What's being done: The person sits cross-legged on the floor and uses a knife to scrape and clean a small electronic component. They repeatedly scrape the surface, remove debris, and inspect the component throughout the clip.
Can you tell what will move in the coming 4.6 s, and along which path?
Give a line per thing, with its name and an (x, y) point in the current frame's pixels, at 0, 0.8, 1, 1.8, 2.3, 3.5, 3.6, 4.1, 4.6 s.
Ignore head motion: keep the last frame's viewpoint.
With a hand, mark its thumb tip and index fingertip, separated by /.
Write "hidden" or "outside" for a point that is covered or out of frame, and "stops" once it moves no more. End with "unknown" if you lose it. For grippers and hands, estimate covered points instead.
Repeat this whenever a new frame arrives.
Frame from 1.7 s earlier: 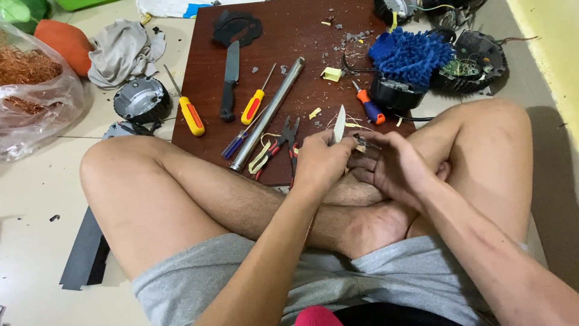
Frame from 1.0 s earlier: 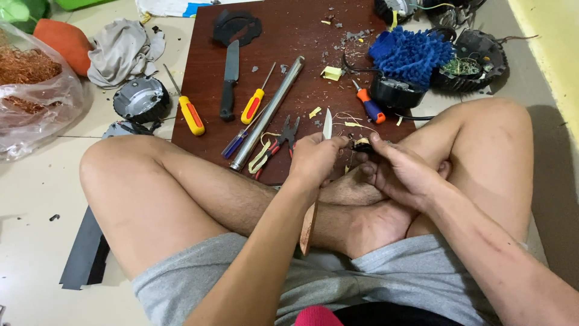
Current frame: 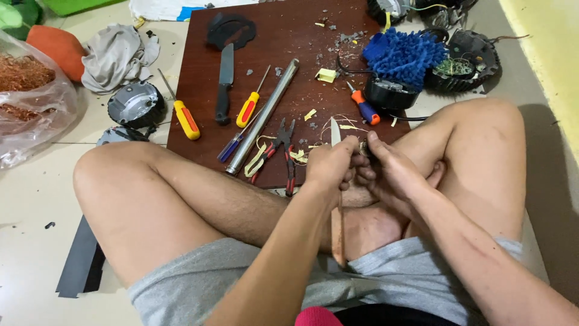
small wooden-handled knife: (337, 192) (339, 187) (333, 183) (338, 190) (312, 214) (332, 141) (312, 182) (331, 140) (319, 199)
small black copper-wound coil with yellow tape: (364, 147) (370, 137) (365, 147) (357, 139) (360, 142) (351, 159) (350, 155) (356, 154) (362, 148)
left hand: (354, 150)/(352, 156) (358, 143)/(360, 157) (359, 145)/(358, 158) (352, 144)/(339, 155) (340, 147)/(331, 163) (338, 154)/(331, 160) (336, 150)/(331, 156) (356, 158)/(352, 149) (346, 135)/(329, 152)
right hand: (371, 130)/(365, 146) (381, 116)/(360, 127) (362, 149)/(360, 145) (364, 121)/(354, 134) (367, 127)/(369, 139) (351, 163)/(351, 148) (353, 161)/(352, 144) (357, 163)/(358, 143) (368, 138)/(359, 136)

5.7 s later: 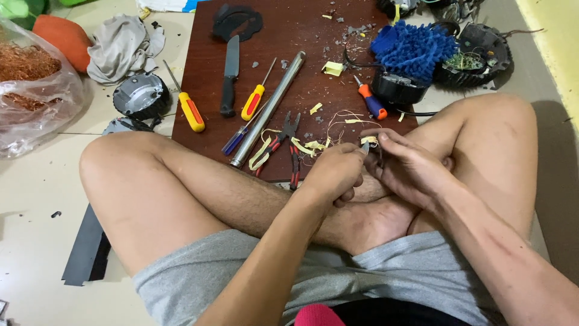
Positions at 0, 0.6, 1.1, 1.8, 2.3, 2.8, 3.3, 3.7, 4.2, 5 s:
small wooden-handled knife: (364, 150) (370, 155) (365, 155) (326, 211) (331, 187) stops
small black copper-wound coil with yellow tape: (369, 142) (366, 145) (365, 148) (376, 139) (384, 129) (370, 141) (385, 119) (380, 121) (359, 130) (362, 133)
left hand: (359, 156)/(365, 158) (363, 161)/(370, 167) (360, 161)/(364, 162) (365, 156)/(357, 163) (345, 124)/(345, 117) (359, 134)/(360, 130) (379, 139)/(379, 139) (349, 141)/(337, 134) (353, 140)/(346, 131) (358, 144)/(360, 137)
right hand: (381, 135)/(363, 128) (376, 134)/(359, 126) (371, 139)/(355, 133) (389, 128)/(380, 132) (387, 121)/(380, 130) (367, 130)/(364, 131) (399, 105)/(391, 118) (390, 107)/(386, 121) (366, 129)/(373, 119) (365, 135)/(377, 126)

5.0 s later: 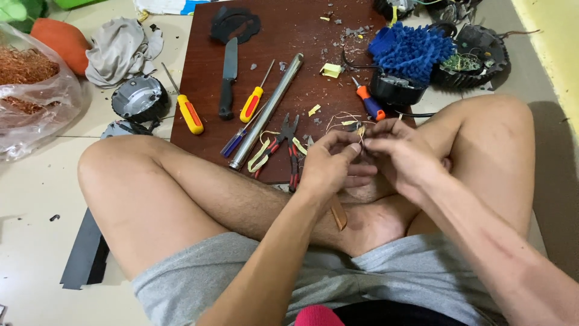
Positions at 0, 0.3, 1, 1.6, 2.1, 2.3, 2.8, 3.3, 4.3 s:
small black copper-wound coil with yellow tape: (360, 135) (354, 130) (356, 144) (331, 120) (334, 150) (345, 151) (338, 137) (295, 142) (324, 131)
left hand: (356, 146)/(359, 139) (354, 149)/(358, 143) (369, 143)/(350, 139) (326, 127)/(318, 123) (334, 160)/(327, 152) (343, 156)/(350, 154) (342, 137)/(337, 139) (303, 151)/(296, 142) (333, 137)/(324, 128)
right hand: (363, 137)/(375, 128) (361, 139)/(360, 140) (362, 137)/(356, 142) (384, 132)/(381, 139) (409, 103)/(416, 111) (424, 100)/(422, 112) (354, 153)/(355, 149) (381, 126)/(379, 131) (368, 112)/(369, 114)

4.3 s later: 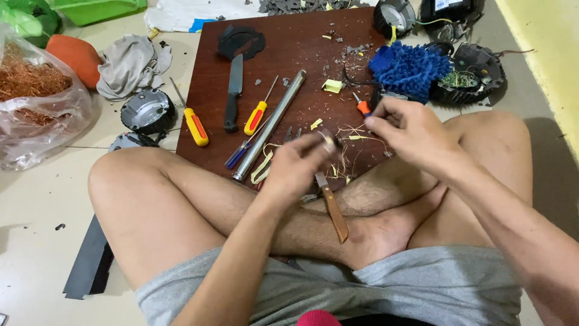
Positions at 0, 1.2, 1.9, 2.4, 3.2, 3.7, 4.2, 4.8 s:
small black copper-wound coil with yellow tape: (329, 142) (336, 142) (308, 135) (331, 149) (281, 141) (328, 140) (341, 144) (350, 145)
left hand: (338, 148)/(329, 139) (348, 152)/(338, 139) (314, 145)/(304, 129) (337, 157)/(334, 148) (271, 134)/(275, 131) (320, 130)/(319, 139) (337, 136)/(332, 146) (346, 136)/(348, 145)
right hand: (372, 124)/(374, 127) (367, 127)/(369, 143) (425, 90)/(416, 109) (353, 156)/(359, 152) (447, 88)/(444, 90) (357, 119)/(364, 103) (355, 143)/(355, 138) (364, 138)/(358, 142)

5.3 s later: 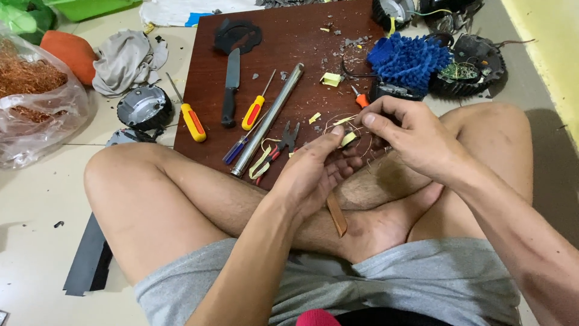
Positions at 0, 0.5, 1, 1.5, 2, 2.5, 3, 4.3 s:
small black copper-wound coil with yellow tape: (347, 139) (348, 142) (350, 145) (355, 150) (353, 141) (348, 141) (354, 142) (323, 140)
left hand: (340, 125)/(346, 139) (339, 133)/(349, 128) (344, 138)/(348, 137) (355, 141)/(356, 139) (349, 130)/(348, 131) (337, 131)/(338, 137) (334, 124)/(350, 145) (315, 127)/(318, 136)
right hand: (367, 117)/(360, 118) (367, 137)/(367, 126) (367, 149)/(369, 146) (372, 151)/(357, 140) (366, 146)/(363, 138) (372, 140)/(371, 133) (379, 126)/(372, 119) (363, 173)/(368, 170)

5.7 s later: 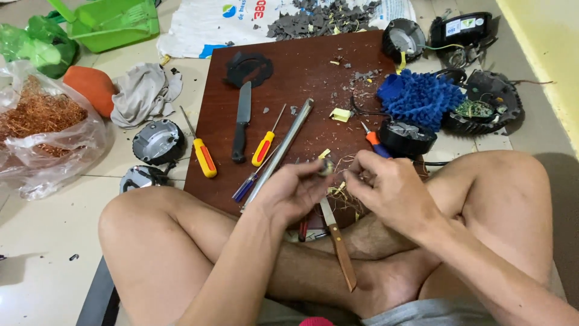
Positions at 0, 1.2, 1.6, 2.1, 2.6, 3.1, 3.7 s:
small black copper-wound coil with yellow tape: (326, 167) (326, 176) (332, 183) (352, 198) (320, 171) (339, 175) (327, 195)
left hand: (318, 162)/(321, 164) (320, 165)/(320, 173) (325, 163)/(331, 174) (350, 181)/(353, 187) (311, 163)/(310, 170) (340, 172)/(332, 169) (328, 182)/(326, 186)
right hand: (344, 177)/(352, 180) (328, 197)/(338, 213) (361, 170)/(366, 182) (369, 164)/(378, 181) (347, 201)/(364, 216) (359, 187)/(348, 173) (333, 195)/(339, 191)

